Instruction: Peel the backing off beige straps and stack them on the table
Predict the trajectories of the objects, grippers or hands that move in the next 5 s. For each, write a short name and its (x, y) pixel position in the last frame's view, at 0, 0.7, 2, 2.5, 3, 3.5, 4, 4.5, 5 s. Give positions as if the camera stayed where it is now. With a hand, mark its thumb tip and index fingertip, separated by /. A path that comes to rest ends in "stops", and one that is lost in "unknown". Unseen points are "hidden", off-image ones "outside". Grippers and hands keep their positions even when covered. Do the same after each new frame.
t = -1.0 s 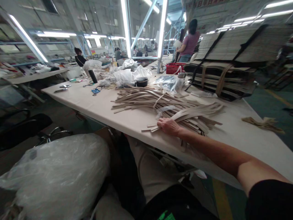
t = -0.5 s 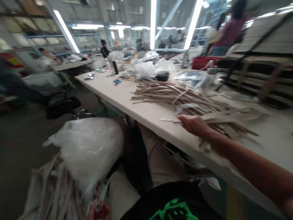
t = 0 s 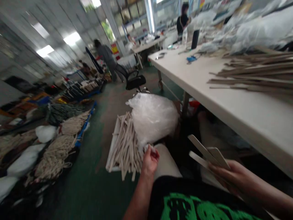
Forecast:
bunch of beige straps: (219, 164) (176, 156) (187, 158) (188, 158) (206, 167) (203, 164) (183, 154) (208, 158) (184, 148)
beige strap with white backing: (201, 161) (166, 152) (174, 155) (176, 157) (187, 163) (188, 161) (199, 174) (196, 186) (173, 144)
left hand: (150, 146)/(150, 150) (157, 144)/(157, 149) (167, 150)/(171, 151) (171, 152)/(175, 153) (173, 150)/(177, 150) (179, 152)/(184, 153) (189, 162)/(201, 174) (150, 143)/(150, 140) (174, 140)/(180, 144)
right hand: (201, 154)/(211, 167) (174, 158)/(180, 163) (180, 160)/(192, 171) (182, 162)/(193, 174) (195, 168)/(207, 182) (197, 169)/(210, 184) (176, 158)/(174, 157) (206, 172)/(213, 182) (180, 149)/(182, 154)

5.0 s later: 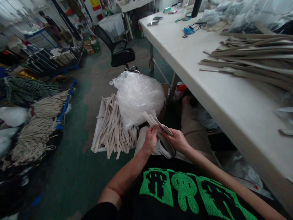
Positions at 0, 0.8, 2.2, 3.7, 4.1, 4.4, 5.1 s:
bunch of beige straps: (166, 131) (184, 116) hidden (162, 135) (173, 147) (174, 145) (165, 143)
beige strap with white backing: (156, 127) (163, 134) (103, 107) hidden hidden hidden hidden
beige strap with white backing: hidden hidden hidden hidden (157, 154) (159, 144) (155, 142)
left hand: (157, 124)/(162, 127) (159, 145)/(158, 151) (107, 116)/(104, 111) (144, 148)/(145, 149) (146, 135)/(145, 139) (143, 133)/(145, 135) (148, 135)/(149, 137)
right hand: (161, 132)/(163, 136) (170, 121)/(172, 125) unknown

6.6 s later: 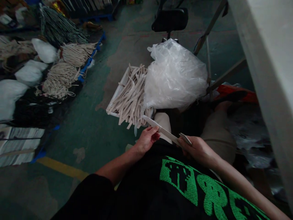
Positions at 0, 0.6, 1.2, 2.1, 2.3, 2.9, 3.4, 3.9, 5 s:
bunch of beige straps: (185, 139) (177, 132) (178, 131) (177, 129) (177, 127) (207, 159) (203, 153) (243, 173) hidden
beige strap with white backing: (167, 133) (162, 125) (163, 126) (162, 123) (164, 123) (187, 147) (190, 142) (212, 158) (181, 154)
left hand: (159, 127)/(158, 129) (164, 127)/(163, 128) (161, 124)/(161, 127) (157, 117)/(159, 119) (161, 120)/(162, 120) (185, 140)/(182, 142) (195, 145)/(189, 144) (189, 132)/(184, 133) (171, 108)/(171, 105)
right hand: (174, 138)/(179, 149) (171, 133)/(177, 142) (167, 129)/(175, 140) (168, 127)/(175, 138) (168, 125)/(173, 136) (193, 154)/(200, 162) (197, 151)/(202, 162) (223, 162)/(218, 151) unknown

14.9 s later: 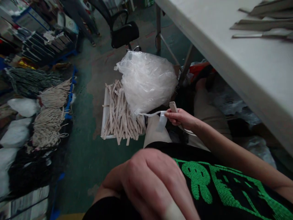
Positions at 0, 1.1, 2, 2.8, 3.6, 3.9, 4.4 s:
bunch of beige straps: (174, 110) (173, 120) (176, 121) (173, 120) (184, 122) (199, 120) (227, 129)
left hand: (159, 179)/(157, 163) (171, 119)/(167, 121) (160, 113)/(159, 116) (163, 118)/(162, 119) (172, 123)/(173, 125) (186, 122)/(188, 123) (196, 114)/(195, 114)
right hand: (165, 114)/(168, 116) (167, 127)/(170, 133) (172, 128)/(176, 129) (172, 125)/(178, 132) (180, 130)/(187, 137) (194, 129)/(202, 138) (212, 130)/(218, 143)

